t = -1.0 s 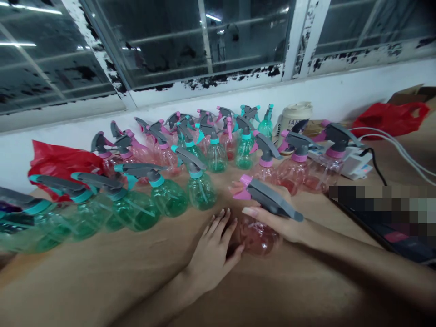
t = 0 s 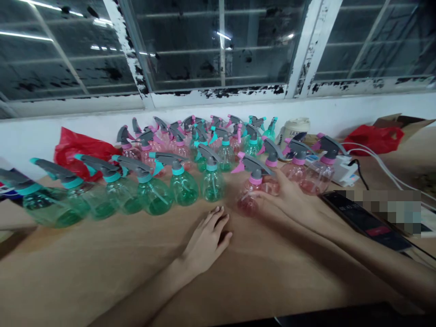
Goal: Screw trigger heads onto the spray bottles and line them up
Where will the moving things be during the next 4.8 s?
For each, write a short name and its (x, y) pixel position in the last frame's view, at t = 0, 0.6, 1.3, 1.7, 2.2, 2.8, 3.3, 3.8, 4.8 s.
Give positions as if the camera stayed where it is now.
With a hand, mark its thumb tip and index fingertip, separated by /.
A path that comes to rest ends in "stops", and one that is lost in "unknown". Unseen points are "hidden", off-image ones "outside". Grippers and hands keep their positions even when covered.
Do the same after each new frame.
pink spray bottle with grey trigger head: (252, 189) (241, 176) (240, 171) stops
pink spray bottle with grey trigger head: (270, 170) (270, 170) (270, 170) (267, 168) (274, 178) (277, 219) (292, 222) (299, 223) (301, 198)
left hand: (230, 233)/(229, 217) (229, 234)/(229, 217) (229, 231)/(230, 215) (230, 229)/(232, 214) (238, 226)/(242, 217) (280, 253)/(263, 207) (295, 262)/(273, 214) (301, 269)/(281, 215) (261, 238)/(260, 214)
right hand: (254, 192)/(261, 171) (241, 176)/(249, 163) (279, 181)/(277, 179) (262, 170)/(276, 158) (269, 186)/(282, 176) (292, 241)/(284, 216) (284, 213)/(276, 193) (293, 213)/(287, 201) (286, 192)/(293, 192)

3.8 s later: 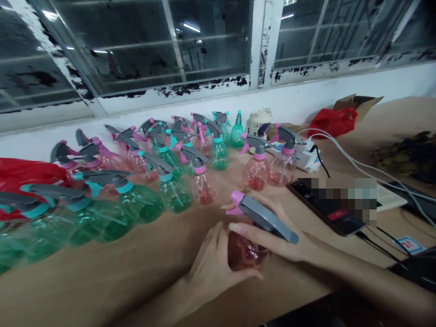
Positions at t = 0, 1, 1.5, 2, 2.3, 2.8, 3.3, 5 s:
pink spray bottle with grey trigger head: (251, 236) (237, 198) (238, 201) (227, 200) (220, 199) (217, 198) (216, 199) (212, 206)
left hand: (263, 282)/(243, 223) (228, 249)/(227, 222) (224, 242)/(228, 226) (224, 242)/(229, 225) (224, 244)/(228, 227) (225, 244)/(228, 226) (221, 240)/(223, 224) (219, 239)/(223, 225)
right hand: (237, 230)/(233, 215) (237, 202)/(247, 199) (239, 201)/(236, 200) unknown

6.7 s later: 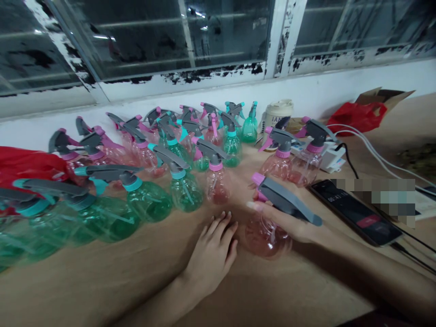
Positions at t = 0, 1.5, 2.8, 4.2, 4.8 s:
pink spray bottle with grey trigger head: (271, 222) (265, 192) (247, 167) stops
pink spray bottle with grey trigger head: (279, 161) (279, 161) (277, 160) (279, 234) (280, 256)
left hand: (233, 241)/(238, 226) (231, 239)/(237, 225) (232, 238)/(237, 223) (259, 279)/(249, 225) (282, 303)/(271, 235)
right hand: (250, 204)/(261, 206) (264, 194)/(269, 164) (282, 165)/(281, 166) (267, 266)/(285, 226) (268, 261)/(263, 229)

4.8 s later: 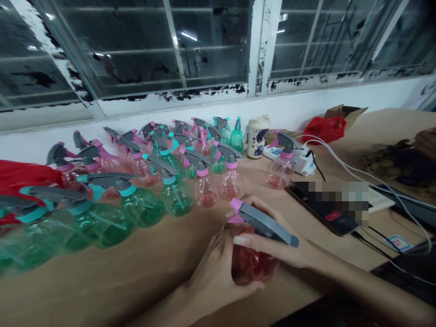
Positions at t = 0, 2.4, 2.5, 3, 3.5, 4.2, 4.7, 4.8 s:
pink spray bottle with grey trigger head: (256, 245) (248, 236) stops
left hand: (261, 289)/(250, 229) (240, 275)/(237, 235) stops
right hand: (238, 242)/(237, 219) (240, 221)/(233, 221) (239, 221)/(233, 219) (240, 224)/(237, 223) (242, 225)/(237, 212) (241, 224)/(241, 226) (242, 223)/(242, 203) (242, 226)/(242, 203)

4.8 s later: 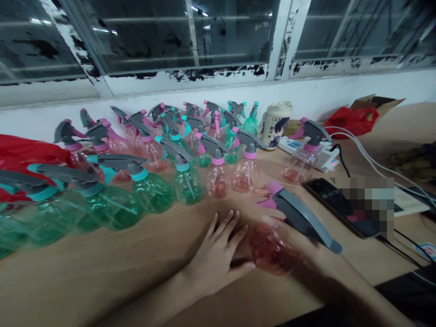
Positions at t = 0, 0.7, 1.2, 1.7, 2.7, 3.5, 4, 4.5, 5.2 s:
pink spray bottle with grey trigger head: (281, 233) (279, 233) (280, 232) (279, 233) (280, 233) (280, 233) (300, 183) (278, 160) (277, 158)
left hand: (253, 267)/(249, 228) (252, 267)/(248, 229) (253, 267)/(248, 229) (253, 267)/(249, 228) (254, 267)/(248, 229) (272, 272)/(262, 223) (270, 252)/(264, 215) (264, 252)/(264, 219) (256, 252)/(263, 221)
right hand: (268, 221)/(266, 196) (263, 214)/(258, 213) (261, 214)/(264, 217) (264, 219)/(258, 205) (261, 215)/(269, 230) (286, 247)/(278, 204) (305, 179)/(302, 174) (277, 154)/(276, 152) (336, 156)/(334, 152)

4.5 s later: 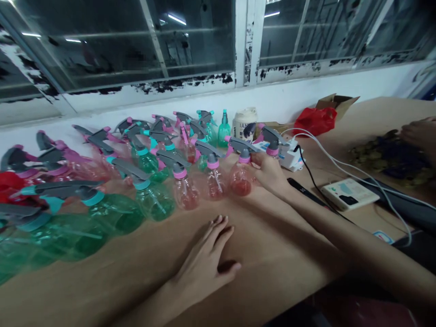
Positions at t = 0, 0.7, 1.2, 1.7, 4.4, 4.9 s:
pink spray bottle with grey trigger head: (270, 150) (270, 150) (269, 154) (286, 185) hidden hidden
left hand: (234, 265)/(233, 230) (226, 265)/(232, 232) (226, 262)/(231, 230) (221, 249)/(229, 223) (188, 290)/(183, 239) (184, 281)/(184, 240)
right hand: (240, 164)/(241, 161) (289, 163)/(289, 158) (271, 141)/(268, 143) (287, 175)/(285, 174) unknown

